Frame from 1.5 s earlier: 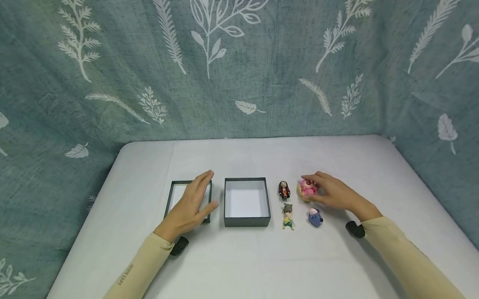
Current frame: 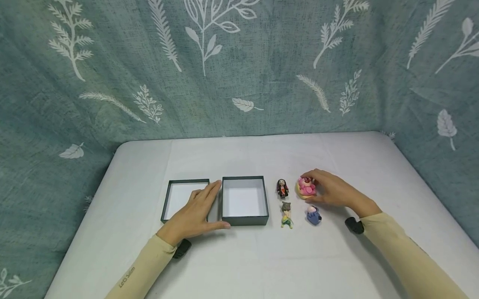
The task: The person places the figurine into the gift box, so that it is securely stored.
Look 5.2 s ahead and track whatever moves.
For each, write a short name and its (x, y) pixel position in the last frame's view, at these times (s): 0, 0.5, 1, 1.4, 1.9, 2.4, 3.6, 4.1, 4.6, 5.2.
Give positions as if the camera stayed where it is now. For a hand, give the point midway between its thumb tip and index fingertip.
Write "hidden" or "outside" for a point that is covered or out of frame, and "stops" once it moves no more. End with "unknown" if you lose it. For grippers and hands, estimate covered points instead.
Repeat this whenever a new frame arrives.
pink bear figurine on yellow ring: (306, 188) (306, 187) (307, 187) (306, 184) (305, 180) (299, 178) (267, 187) (260, 190) (254, 195) (253, 195)
right hand: (307, 188) (308, 188) (308, 187) (308, 184) (307, 181) (302, 179) (270, 188) (263, 190) (258, 195) (256, 195)

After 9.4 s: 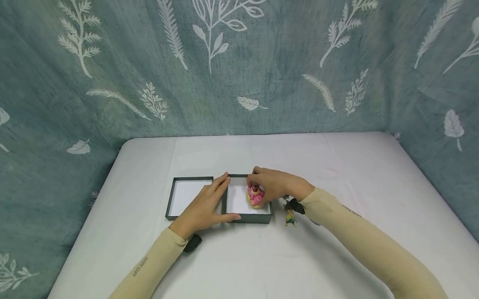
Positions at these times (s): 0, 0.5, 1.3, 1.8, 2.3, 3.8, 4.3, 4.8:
blue donkey figurine: hidden hidden (317, 214) (317, 214) (317, 214) (316, 213) (318, 209) (319, 204)
right hand: (259, 195) (267, 188) (320, 189) (325, 202) (320, 208) (317, 213) (319, 209) (320, 204)

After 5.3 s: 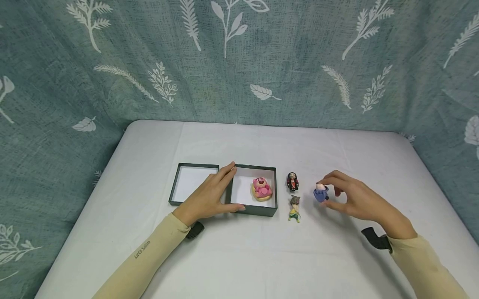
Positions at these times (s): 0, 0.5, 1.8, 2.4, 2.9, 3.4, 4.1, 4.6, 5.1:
blue donkey figurine: (321, 193) (293, 184) (261, 192) (260, 199) (259, 200) (258, 199) (259, 201) stops
right hand: (323, 195) (297, 186) (265, 193) (264, 199) (264, 200) (262, 200) (263, 201) stops

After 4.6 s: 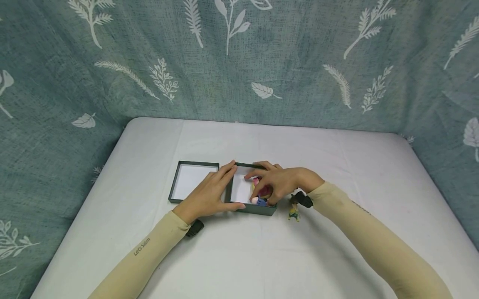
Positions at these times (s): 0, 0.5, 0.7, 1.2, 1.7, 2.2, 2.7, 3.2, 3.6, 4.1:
right hand: (264, 201) (265, 201) (264, 201) (264, 201) (264, 201) (264, 201) (262, 198) (265, 194) (274, 186) (304, 175)

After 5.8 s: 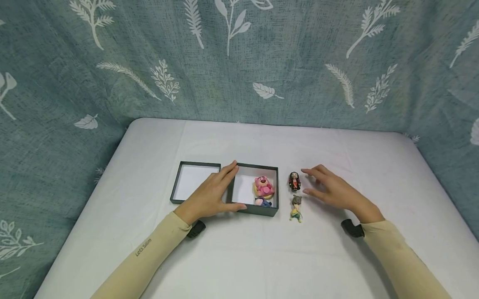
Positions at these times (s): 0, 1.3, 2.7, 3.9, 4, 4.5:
black-haired figurine in red and black: (294, 181) (293, 179) (295, 178) (299, 177) (299, 177) (300, 172)
right hand: (305, 180) (295, 178) (295, 179) (300, 178) (300, 178) (301, 173)

